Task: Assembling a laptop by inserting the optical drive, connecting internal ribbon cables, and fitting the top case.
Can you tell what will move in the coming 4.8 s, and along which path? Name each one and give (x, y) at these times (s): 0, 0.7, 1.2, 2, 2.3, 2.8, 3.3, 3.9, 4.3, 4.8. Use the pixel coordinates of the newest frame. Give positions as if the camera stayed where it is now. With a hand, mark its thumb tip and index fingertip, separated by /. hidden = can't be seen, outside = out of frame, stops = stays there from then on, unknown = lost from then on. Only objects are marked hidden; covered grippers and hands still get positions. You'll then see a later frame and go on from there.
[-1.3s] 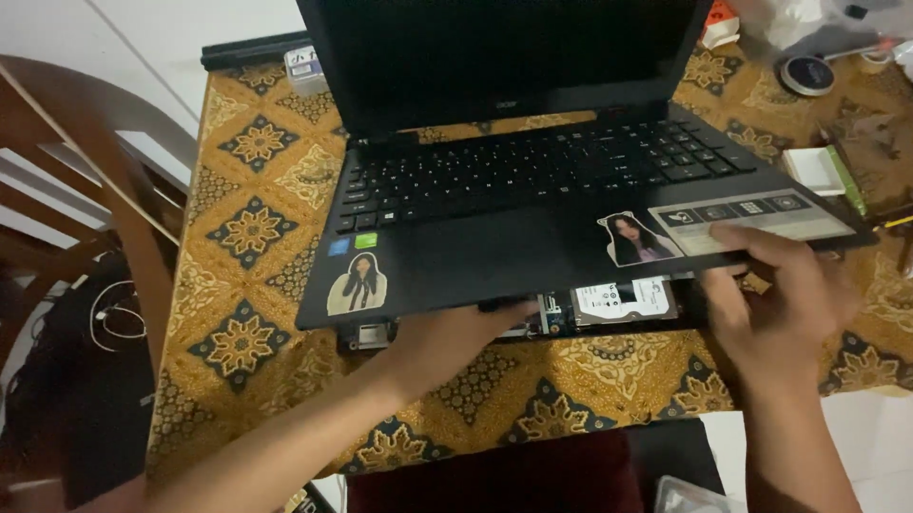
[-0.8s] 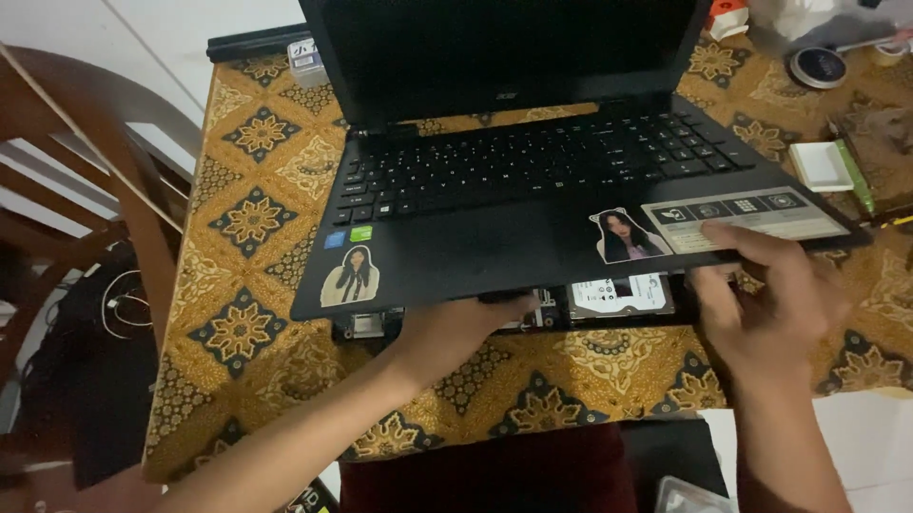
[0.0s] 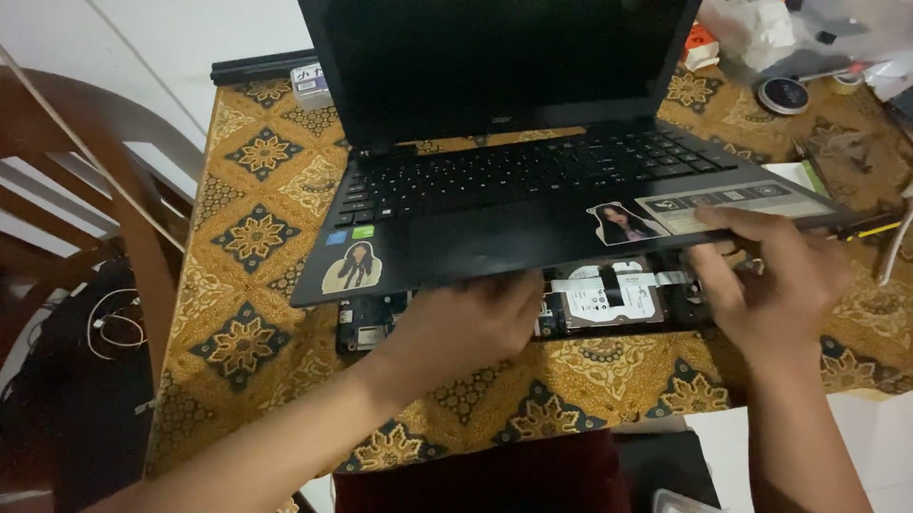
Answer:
black laptop top case with keyboard and stickers: (534, 201) (536, 206) (535, 223) stops
left hand: (508, 281)/(531, 278) (503, 286)/(517, 276) (469, 336)/(524, 324) (512, 309)/(503, 292) (510, 306)/(498, 300) (509, 305)/(495, 296) (509, 303)/(491, 292) (506, 306)/(490, 292) (506, 304)/(496, 287) (510, 314)/(504, 284)
right hand: (697, 240)/(707, 214) (694, 250)/(708, 224) (687, 266)/(704, 246) (696, 267)/(714, 245) (698, 269)/(717, 246) (703, 273)/(716, 248) (691, 278)/(717, 251) (693, 283)/(714, 250) (691, 273)/(714, 249) (690, 276)/(713, 250)

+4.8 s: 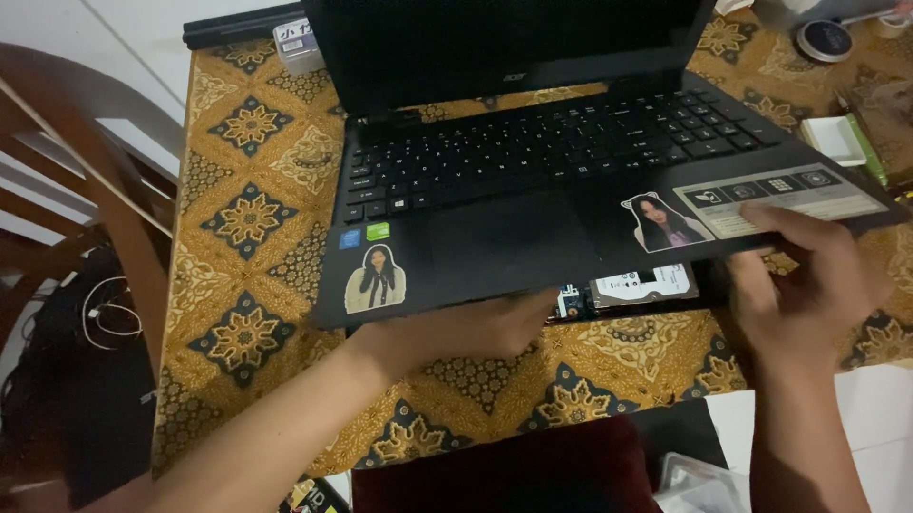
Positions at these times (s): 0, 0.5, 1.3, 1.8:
left hand: (532, 289)/(525, 257) (518, 273)/(538, 248) (522, 260)/(549, 227) (477, 270)/(567, 243)

